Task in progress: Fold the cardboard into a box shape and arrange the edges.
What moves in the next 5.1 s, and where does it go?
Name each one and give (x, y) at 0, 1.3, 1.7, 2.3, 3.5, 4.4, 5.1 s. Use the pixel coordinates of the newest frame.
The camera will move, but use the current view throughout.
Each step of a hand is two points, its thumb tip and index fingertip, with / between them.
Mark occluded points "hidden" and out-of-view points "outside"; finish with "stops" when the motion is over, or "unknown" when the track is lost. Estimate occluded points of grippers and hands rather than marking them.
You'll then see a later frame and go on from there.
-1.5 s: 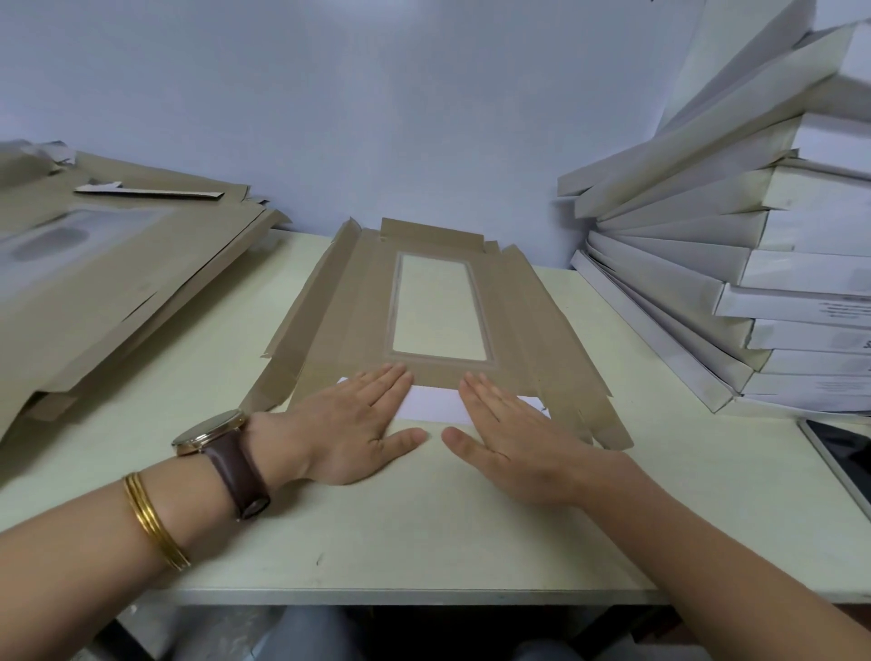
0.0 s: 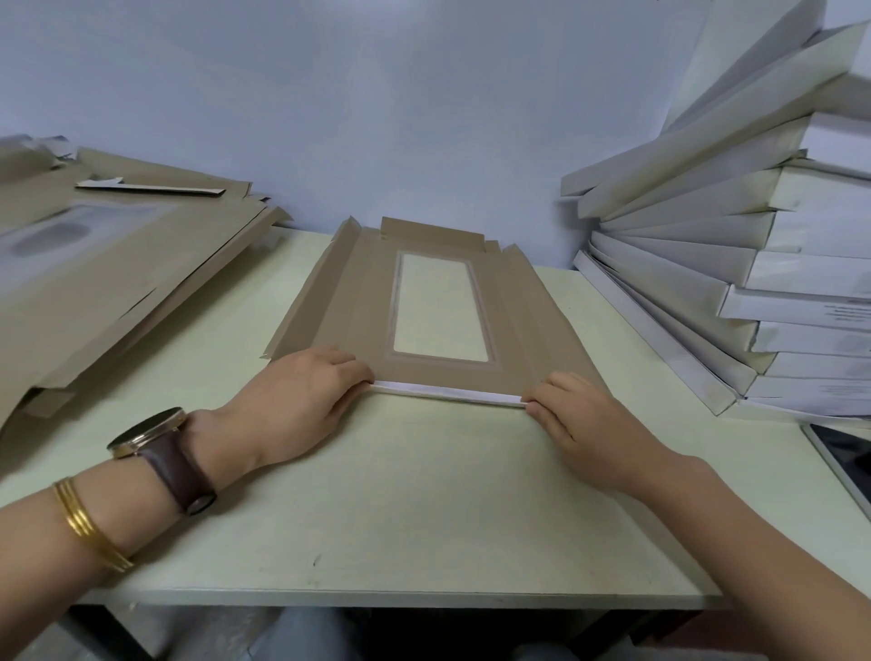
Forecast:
brown cardboard box blank with window: (440, 316) (436, 314) (436, 314) (436, 314) (439, 312) (440, 326) (456, 350)
left hand: (368, 377)/(368, 384) (449, 377)/(455, 329) (448, 382)/(449, 340) (403, 370)/(399, 336) (367, 351)/(367, 370) (452, 399)/(381, 351) (357, 401)/(382, 332)
right hand: (530, 399)/(529, 412) (451, 378)/(461, 339) (431, 382)/(453, 351) (479, 391)/(495, 358) (516, 357)/(504, 362) (460, 350)/(480, 405) (529, 399)/(520, 328)

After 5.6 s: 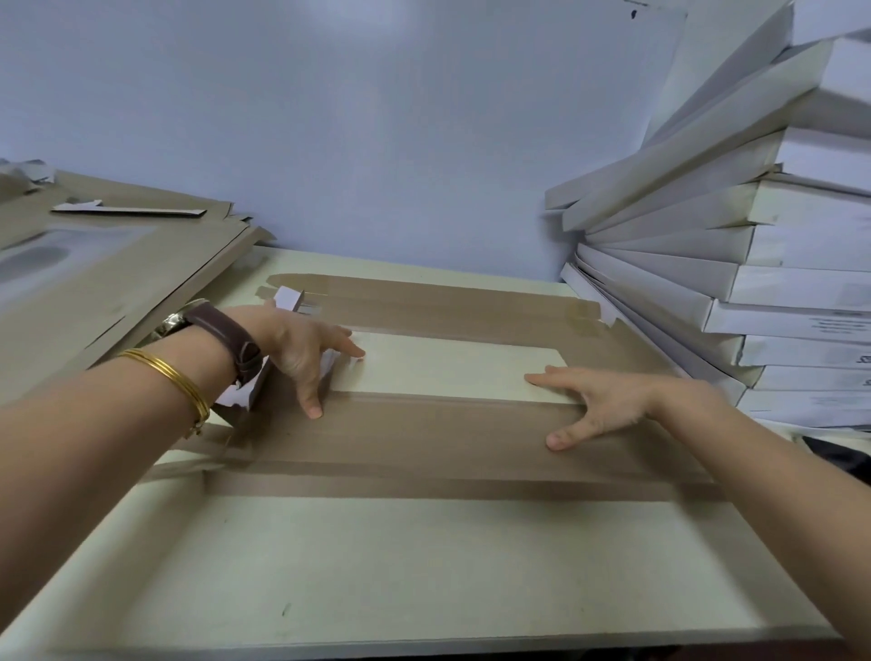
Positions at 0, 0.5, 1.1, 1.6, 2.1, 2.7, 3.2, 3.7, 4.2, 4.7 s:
brown cardboard box blank with window: (446, 372) (429, 358) (441, 349) (452, 346) (451, 335) stops
left hand: (315, 418)/(360, 352) (392, 400)/(378, 404) (416, 388)/(375, 395) (396, 368)/(372, 337) (411, 377)/(410, 369) (356, 497)/(414, 403) (364, 438)/(401, 407) (369, 383)/(379, 383) (374, 378)/(358, 360) (428, 388)/(442, 354)
right hand: (547, 448)/(523, 375) (493, 432)/(503, 372) (419, 386)/(464, 397) (456, 428)/(466, 385) (441, 405)/(456, 365) (470, 395)/(475, 373) (550, 454)/(523, 413) (540, 376)/(544, 386) (521, 370)/(529, 381) (521, 390)/(508, 366)

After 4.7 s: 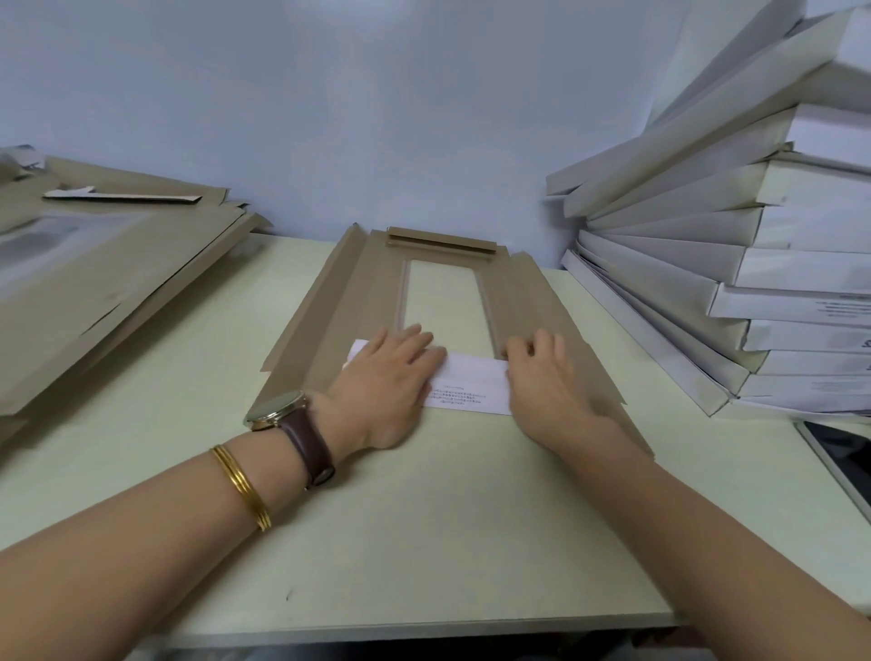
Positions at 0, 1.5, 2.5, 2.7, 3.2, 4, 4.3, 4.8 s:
left hand: (430, 374)/(443, 341) (392, 381)/(373, 341) (378, 379)/(363, 324) (378, 384)/(350, 308) (393, 429)/(394, 389) (458, 482)/(459, 394) (431, 484)/(446, 405) (396, 478)/(398, 385)
right hand: (523, 376)/(510, 353) (504, 406)/(520, 369) (523, 379)/(536, 341) (529, 378)/(555, 334) (542, 421)/(543, 359) (443, 472)/(448, 395) (493, 488)/(490, 403) (522, 484)/(512, 404)

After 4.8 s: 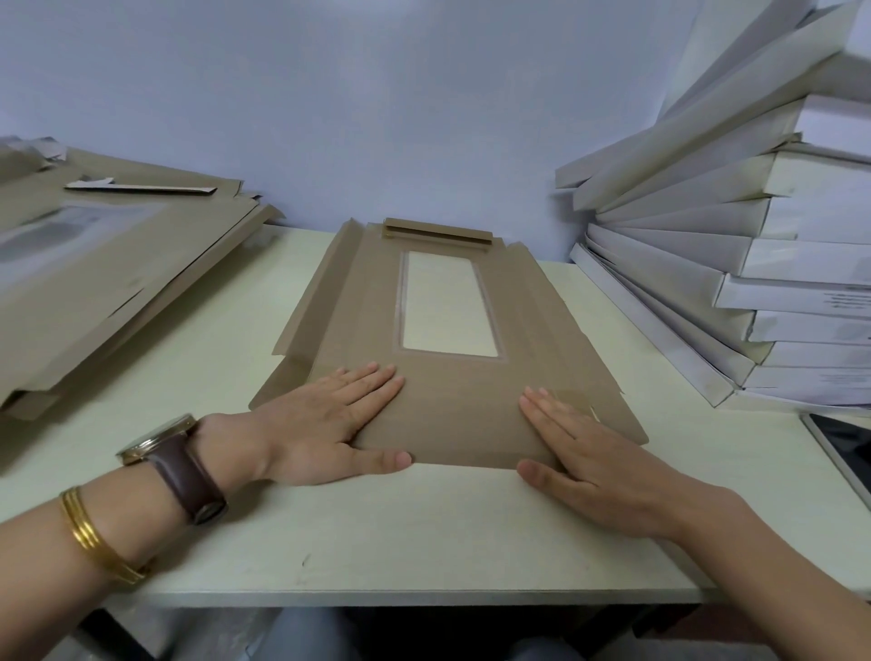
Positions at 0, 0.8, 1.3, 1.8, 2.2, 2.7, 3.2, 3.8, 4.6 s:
left hand: (406, 457)/(407, 370) (389, 429)/(394, 415) (393, 386)/(387, 370) (393, 385)/(426, 378) (445, 398)/(462, 371) (449, 419)/(450, 362) (412, 416)/(402, 358) (393, 418)/(378, 355) (363, 385)/(386, 366)
right hand: (526, 465)/(518, 391) (526, 430)/(528, 435) (521, 396)/(531, 403) (528, 386)/(524, 385) (441, 405)/(455, 365) (428, 421)/(450, 369) (497, 429)/(506, 375) (524, 435)/(536, 378) (543, 400)/(551, 365)

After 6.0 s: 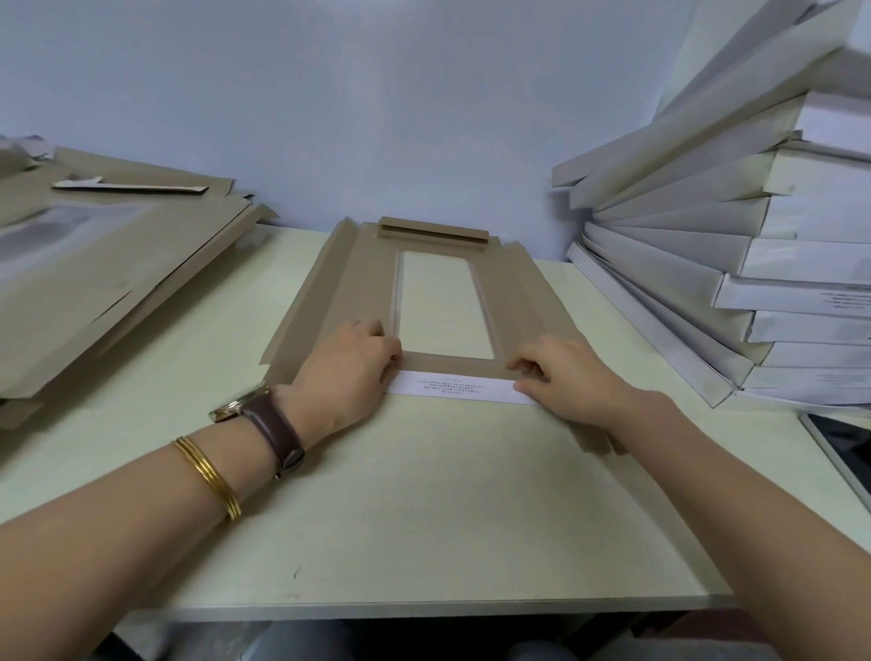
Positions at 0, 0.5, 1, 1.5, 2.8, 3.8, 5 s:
left hand: (389, 357)/(397, 355) (452, 399)/(462, 345) (450, 392)/(440, 346) (419, 389)/(393, 340) (373, 356)/(336, 388) (394, 400)/(361, 433) (356, 410)/(315, 327)
right hand: (518, 378)/(511, 369) (413, 374)/(431, 341) (438, 391)/(453, 356) (498, 398)/(514, 358) (542, 378)/(555, 407) (544, 417)/(555, 445) (546, 427)/(599, 343)

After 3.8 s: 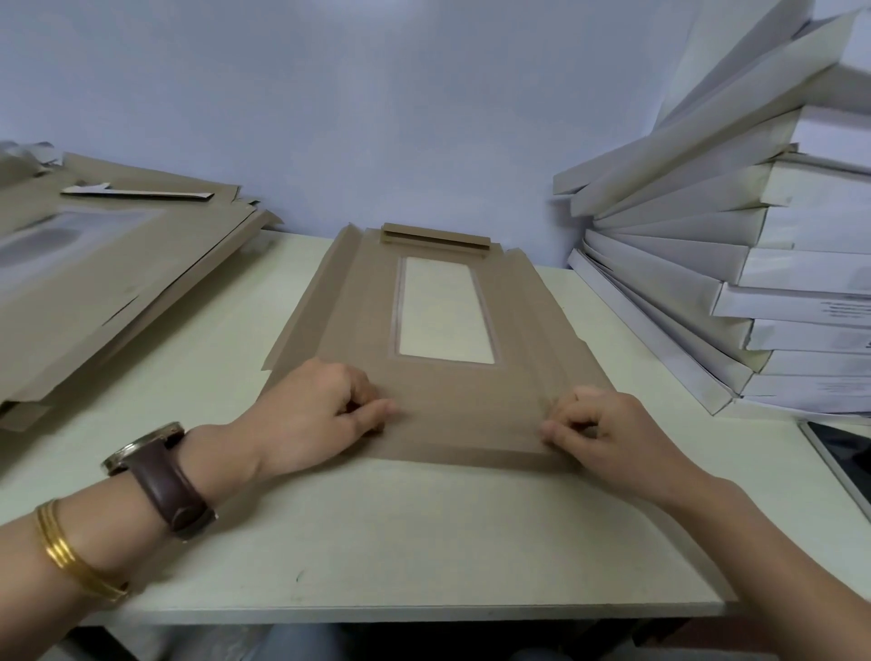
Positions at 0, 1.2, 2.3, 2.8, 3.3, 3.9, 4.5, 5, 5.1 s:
left hand: (396, 405)/(363, 438) (358, 415)/(319, 333) (352, 407)/(348, 365) (347, 405)/(347, 359) (348, 406)/(346, 355) (348, 411)/(341, 387) (347, 407)/(332, 393) (361, 402)/(354, 379) (369, 406)/(350, 386)
right hand: (544, 424)/(556, 451) (547, 433)/(600, 350) (553, 431)/(547, 400) (551, 430)/(545, 395) (547, 436)/(549, 392) (542, 441)/(551, 396) (540, 435)/(545, 383) (533, 428)/(534, 404) (549, 433)/(533, 402)

